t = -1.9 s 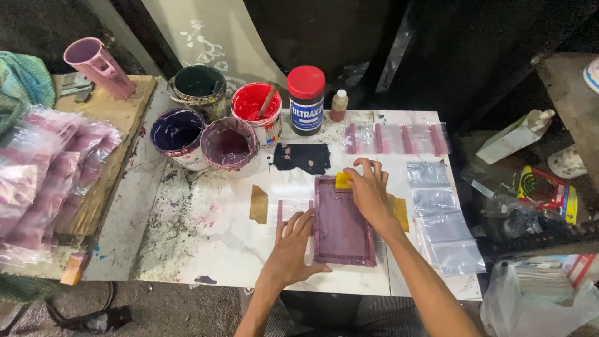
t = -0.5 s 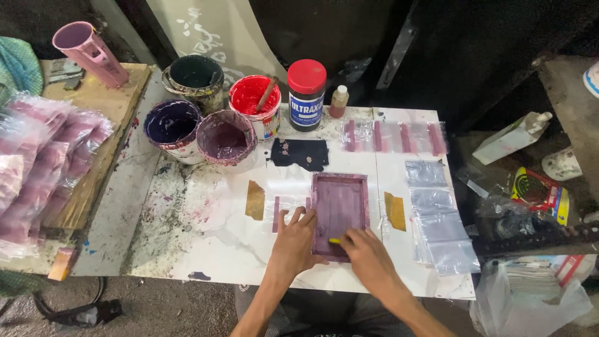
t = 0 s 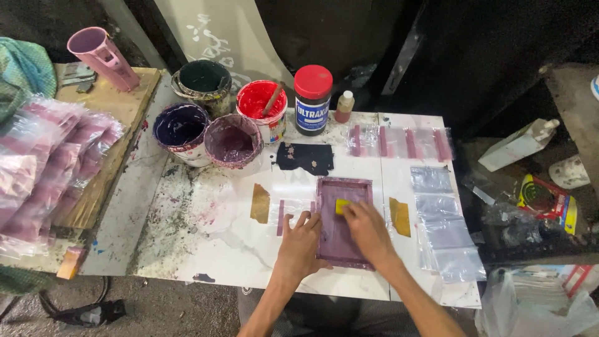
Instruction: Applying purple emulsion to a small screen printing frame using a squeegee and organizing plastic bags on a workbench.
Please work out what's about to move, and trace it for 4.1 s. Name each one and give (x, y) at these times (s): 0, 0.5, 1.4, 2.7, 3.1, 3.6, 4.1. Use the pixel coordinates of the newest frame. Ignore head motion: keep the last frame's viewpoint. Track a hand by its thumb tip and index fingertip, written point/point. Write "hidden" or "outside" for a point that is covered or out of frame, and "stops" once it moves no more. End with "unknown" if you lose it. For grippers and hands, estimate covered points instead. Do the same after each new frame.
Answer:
small yellow squeegee: (343, 207) (342, 194) (346, 221) (339, 212) (338, 253) (338, 194) (340, 215)
right hand: (353, 223)/(341, 209) (356, 201)/(344, 191) (359, 230)/(347, 226) (347, 219)/(341, 215) (361, 262)/(343, 253) (344, 198)/(339, 197) (343, 222)/(339, 220)

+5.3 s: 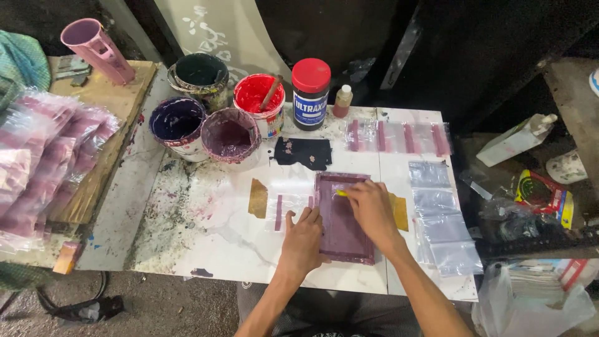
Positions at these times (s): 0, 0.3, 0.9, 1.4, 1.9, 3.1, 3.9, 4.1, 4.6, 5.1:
small yellow squeegee: (343, 193) (339, 190) (338, 246) (344, 188) (344, 180) (376, 183) stops
left hand: (328, 264)/(320, 224) (328, 264)/(321, 223) (329, 263)/(319, 223) (330, 265)/(321, 225) (329, 264)/(320, 224) (290, 235)/(299, 227) (291, 233)/(299, 233) (292, 232)/(299, 233) stops
right hand: (350, 198)/(343, 195) (345, 193)/(340, 192) (358, 256)/(338, 245) (348, 191)/(343, 186) (348, 180)/(344, 176) (369, 227)/(375, 214) stops

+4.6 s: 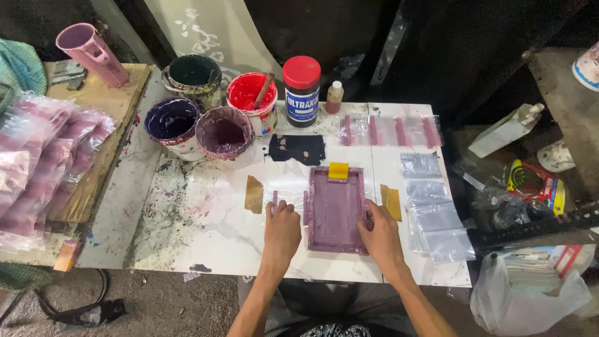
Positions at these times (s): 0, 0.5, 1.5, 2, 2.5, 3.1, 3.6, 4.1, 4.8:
purple screen printing frame: (337, 211) (338, 210) (366, 208) (369, 212) stops
left hand: (290, 224)/(294, 226) (291, 224)/(295, 225) (290, 223)/(295, 225) (291, 223)/(295, 225) (292, 223)/(295, 226) (291, 224)/(295, 226) (291, 223)/(295, 225) (323, 225)/(328, 210) (351, 257)/(343, 213)
right hand: (361, 222)/(366, 202) (361, 221)/(366, 201) (391, 219)/(394, 200) (394, 222)/(398, 203) (395, 223)/(399, 204) (396, 223)/(399, 205) (395, 225)/(399, 205) (397, 216)/(400, 204) (397, 213)/(402, 202)

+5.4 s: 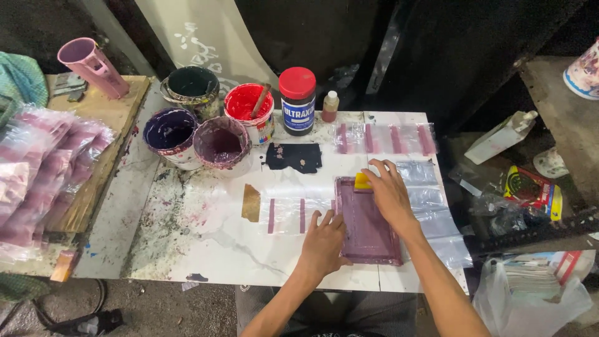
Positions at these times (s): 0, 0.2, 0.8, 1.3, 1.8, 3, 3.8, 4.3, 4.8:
small yellow squeegee: (363, 182) (364, 185) (365, 245) (360, 190) (368, 248) (368, 232) (361, 188) (363, 223) (369, 209)
right hand: (371, 182)/(363, 174) (368, 185)/(364, 181) (384, 256)/(360, 243) (368, 193)/(360, 194) (384, 253)/(370, 255) (402, 240)/(364, 235) (369, 189)/(362, 193) (373, 228)/(369, 236) (375, 211)/(369, 219)

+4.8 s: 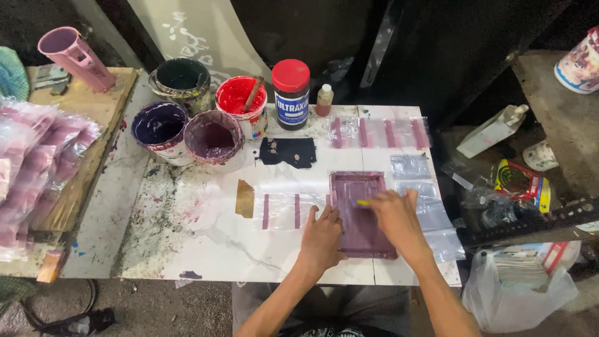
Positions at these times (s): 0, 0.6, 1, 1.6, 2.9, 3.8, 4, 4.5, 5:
small yellow squeegee: (364, 202) (359, 188) (356, 197) (363, 244) (356, 190) (363, 241) (365, 221) (356, 177) (357, 175)
right hand: (370, 205)/(364, 212) (367, 190)/(359, 193) (363, 200)/(359, 205) (383, 250)/(361, 242) (365, 195)/(358, 197) (382, 245)/(360, 241) (376, 226)/(360, 222) (362, 179)/(353, 178) (360, 175)/(353, 173)

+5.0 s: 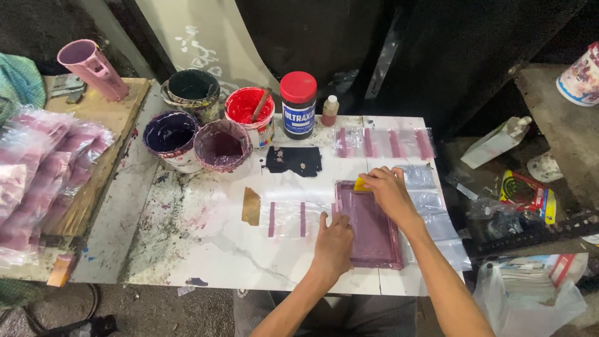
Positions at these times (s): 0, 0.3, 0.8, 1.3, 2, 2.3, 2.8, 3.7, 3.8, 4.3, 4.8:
left hand: (350, 269)/(346, 235) (351, 269)/(347, 235) (311, 237)/(321, 227) (312, 239)/(318, 242) (314, 236)/(319, 243) (314, 234)/(319, 242) (315, 235)/(319, 241) (314, 235)/(320, 241) (314, 235)/(320, 241) (315, 234)/(320, 239) (315, 235)/(319, 235)
right hand: (366, 185)/(358, 182) (373, 182)/(363, 175) (394, 232)/(398, 212) (392, 241)/(394, 219) (392, 242)/(394, 219) (393, 242)/(393, 218) (393, 241)/(394, 217) (395, 240)/(394, 219) stops

